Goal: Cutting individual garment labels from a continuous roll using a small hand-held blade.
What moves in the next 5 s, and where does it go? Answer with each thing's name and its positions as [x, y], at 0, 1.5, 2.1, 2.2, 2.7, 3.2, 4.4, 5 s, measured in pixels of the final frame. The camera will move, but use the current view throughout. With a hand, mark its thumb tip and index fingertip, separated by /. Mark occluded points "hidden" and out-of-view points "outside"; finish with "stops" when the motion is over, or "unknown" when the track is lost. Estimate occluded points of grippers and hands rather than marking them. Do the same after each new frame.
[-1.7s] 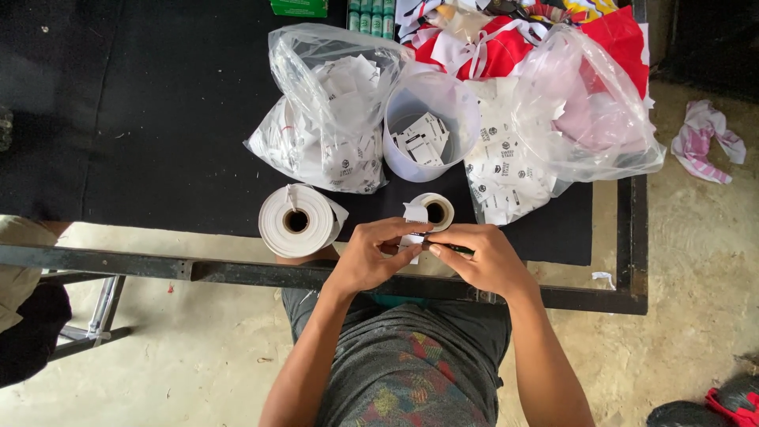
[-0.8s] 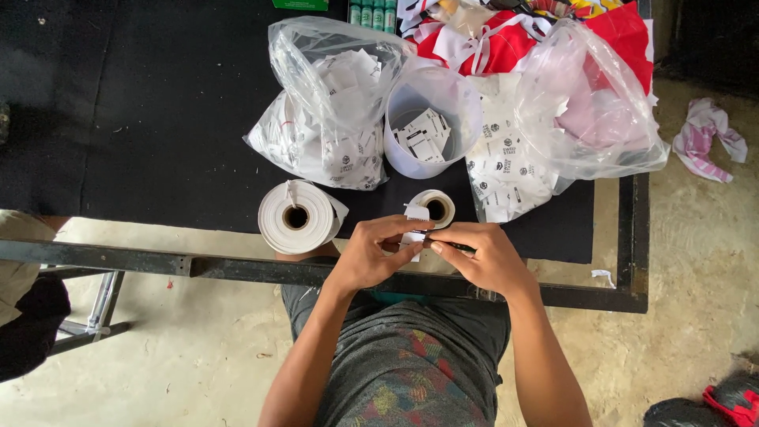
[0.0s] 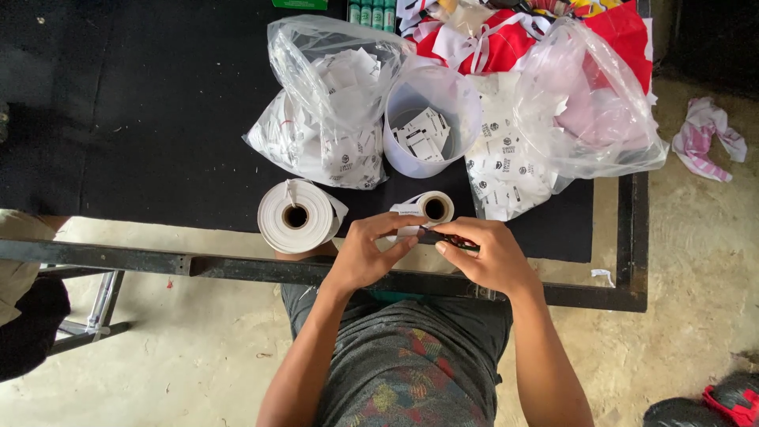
left hand: [418, 240]/[430, 219] [428, 251]/[436, 228] [427, 253]/[437, 230] [428, 254]/[437, 229] [430, 254]/[439, 231] [431, 252]/[439, 229] [417, 242]/[417, 216] [425, 246]/[430, 221]

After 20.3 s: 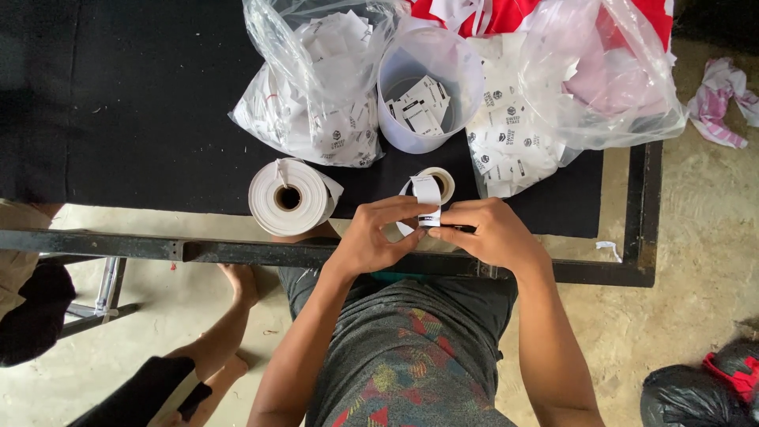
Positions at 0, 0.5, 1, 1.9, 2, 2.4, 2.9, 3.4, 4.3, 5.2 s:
black thread snips: [458, 227] [457, 228] [457, 229] [471, 220] [473, 224] [487, 221] stops
bunch of cut white labels: hidden hidden hidden hidden hidden hidden [414, 105] [437, 108] hidden hidden
left hand: [422, 232]/[436, 208] [423, 234]/[436, 210] [423, 233]/[437, 210] [407, 195]/[418, 184] [411, 200]/[416, 192] [430, 170]/[439, 139] [427, 106]/[440, 94] [423, 109]/[431, 109] [432, 193]/[430, 196] [399, 232]/[409, 227]
right hand: [432, 226]/[431, 230] [437, 229]/[427, 230] [434, 232]/[428, 232] [454, 222]/[452, 204] [458, 225]/[459, 207] [470, 217]/[476, 202] [471, 217]/[477, 202] [470, 217]/[477, 202] [474, 218]/[482, 203] [475, 219]/[480, 199]

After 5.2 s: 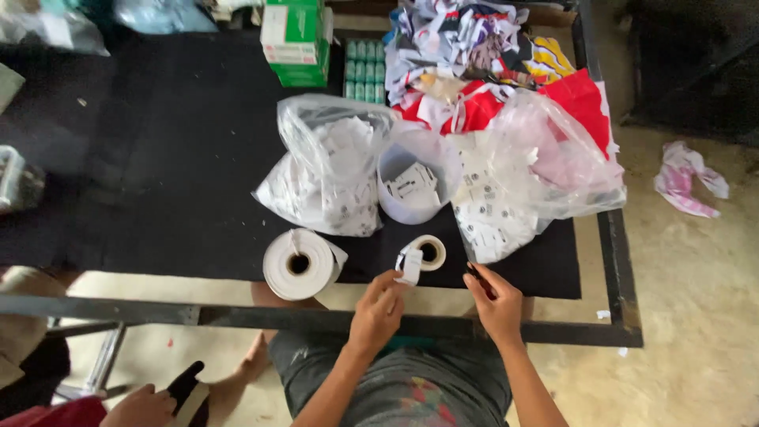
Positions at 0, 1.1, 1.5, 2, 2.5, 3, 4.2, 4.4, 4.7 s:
black thread snips: [482, 282] [444, 294] [444, 295] [440, 286] [439, 290] [431, 294] [440, 288] [437, 288] [434, 287]
left hand: [400, 292]/[408, 288] [404, 298]/[411, 290] [414, 291]/[412, 286] [414, 284]/[407, 283] [410, 281]/[399, 279] [405, 279]/[417, 275] [402, 276]/[410, 272] stops
right hand: [467, 280]/[470, 263] [416, 291]/[415, 290] [422, 284]/[426, 294] [420, 271]/[417, 276] [428, 282]/[421, 274] [425, 290]/[417, 290] [427, 282]/[420, 278] [422, 288]/[420, 272] [418, 285]/[417, 270]

